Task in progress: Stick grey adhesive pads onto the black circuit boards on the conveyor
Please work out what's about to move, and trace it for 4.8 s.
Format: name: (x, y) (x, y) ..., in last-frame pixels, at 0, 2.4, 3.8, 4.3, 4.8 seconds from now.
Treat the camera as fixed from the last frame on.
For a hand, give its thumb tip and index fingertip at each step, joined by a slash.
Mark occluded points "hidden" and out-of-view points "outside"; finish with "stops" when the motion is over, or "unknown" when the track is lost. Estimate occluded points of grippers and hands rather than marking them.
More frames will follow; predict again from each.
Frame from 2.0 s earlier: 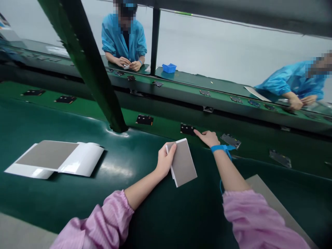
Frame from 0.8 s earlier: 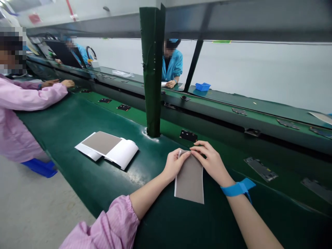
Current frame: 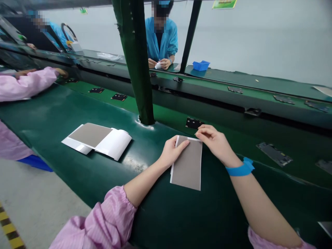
left hand: (189, 140)/(187, 144) (186, 139)/(185, 135) unknown
right hand: (195, 132)/(195, 135) (184, 139)/(186, 139) unknown

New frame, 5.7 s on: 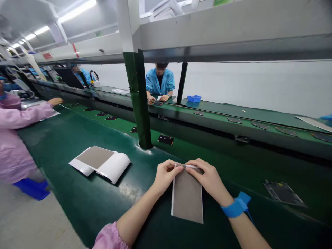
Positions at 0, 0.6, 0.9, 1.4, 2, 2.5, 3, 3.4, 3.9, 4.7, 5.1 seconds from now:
grey adhesive pad sheets on white backing: (188, 194) (185, 195) (185, 196) (184, 194) (184, 193) (184, 190) (184, 186) (184, 187) (180, 180) (184, 177) (185, 180)
left hand: (183, 166)/(180, 169) (181, 167)/(182, 169) (182, 168)/(183, 169) (183, 168)/(184, 169) (184, 167)/(185, 169) (184, 165)/(183, 167) (183, 162)/(183, 168) (183, 163)/(183, 167) (177, 161)/(178, 165) (175, 158)/(178, 160) (179, 160)/(180, 160)
right hand: (187, 166)/(184, 167) (187, 168)/(186, 169) (187, 166)/(187, 171) (187, 166)/(187, 170) (188, 166)/(186, 168) (190, 159)/(191, 163) (202, 147)/(203, 151) (205, 151)/(209, 151) (181, 156)/(181, 158) (183, 152)/(183, 154) (186, 143)/(188, 145)

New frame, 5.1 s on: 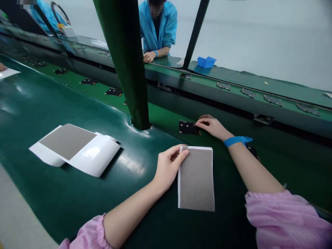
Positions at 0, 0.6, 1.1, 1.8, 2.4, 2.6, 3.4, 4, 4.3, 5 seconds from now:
grey adhesive pad sheets on white backing: (196, 178) (197, 180) (196, 182) (191, 177) (171, 162) (171, 163) (169, 165) (167, 154) (169, 147) (169, 158)
left hand: (188, 150)/(189, 149) (189, 152)/(186, 151) (190, 152)/(188, 152) (182, 145)/(183, 148) (166, 140)/(168, 145) (167, 141)/(169, 145) (163, 138)/(166, 142) (165, 141)/(167, 140) (167, 144)/(168, 140) (164, 139)/(164, 140)
right hand: (195, 123)/(196, 126) (201, 125)/(204, 119) (191, 146)/(191, 151) (185, 140)/(186, 145) (162, 107)/(164, 110) (165, 109)/(166, 112) (165, 130)/(165, 135) (167, 140)/(171, 137) unknown

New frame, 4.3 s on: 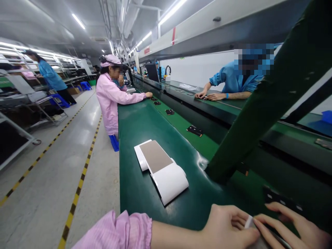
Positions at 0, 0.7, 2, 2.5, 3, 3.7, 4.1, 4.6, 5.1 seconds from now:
grey adhesive pad sheets on white backing: (262, 242) outside outside outside outside outside outside outside outside
left hand: (259, 233)/(257, 225) (260, 224)/(254, 223) (269, 236)/(254, 224) unknown

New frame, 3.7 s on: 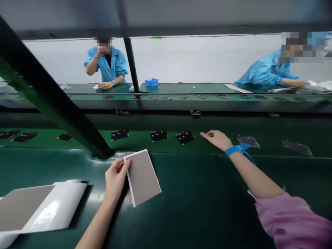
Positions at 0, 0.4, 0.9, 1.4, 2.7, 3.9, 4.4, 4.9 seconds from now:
grey adhesive pad sheets on white backing: (142, 177) (140, 179) (138, 171) (128, 174) (123, 175) (118, 179) (125, 180) (126, 178)
left hand: (130, 160)/(128, 159) (128, 160)/(129, 159) (129, 163)/(127, 159) (122, 160)/(119, 154) (119, 164)/(116, 156) (109, 163)/(116, 158) (122, 165)/(126, 159) (124, 162)/(125, 160)
right hand: (202, 133)/(207, 138) (193, 127)/(196, 125) unknown

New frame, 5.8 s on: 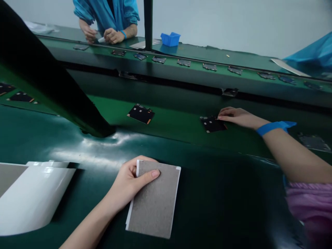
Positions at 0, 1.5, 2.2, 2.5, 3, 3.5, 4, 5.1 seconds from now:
grey adhesive pad sheets on white backing: (155, 199) (154, 196) (153, 195) (152, 195) (144, 190) (141, 179) (141, 180) (150, 180)
left hand: (160, 171)/(157, 168) (157, 166)/(156, 164) (157, 166)/(155, 164) (157, 165)/(154, 163) (146, 158)/(146, 155) (137, 152)/(138, 149) (138, 152)/(139, 150) (147, 156)/(138, 151)
right hand: (217, 115)/(218, 121) (171, 157)/(176, 163) (181, 117)/(184, 121) (185, 118)/(190, 115) (152, 150)/(157, 151) (140, 117)/(150, 120) (145, 116)/(151, 118) (305, 135)/(311, 131)

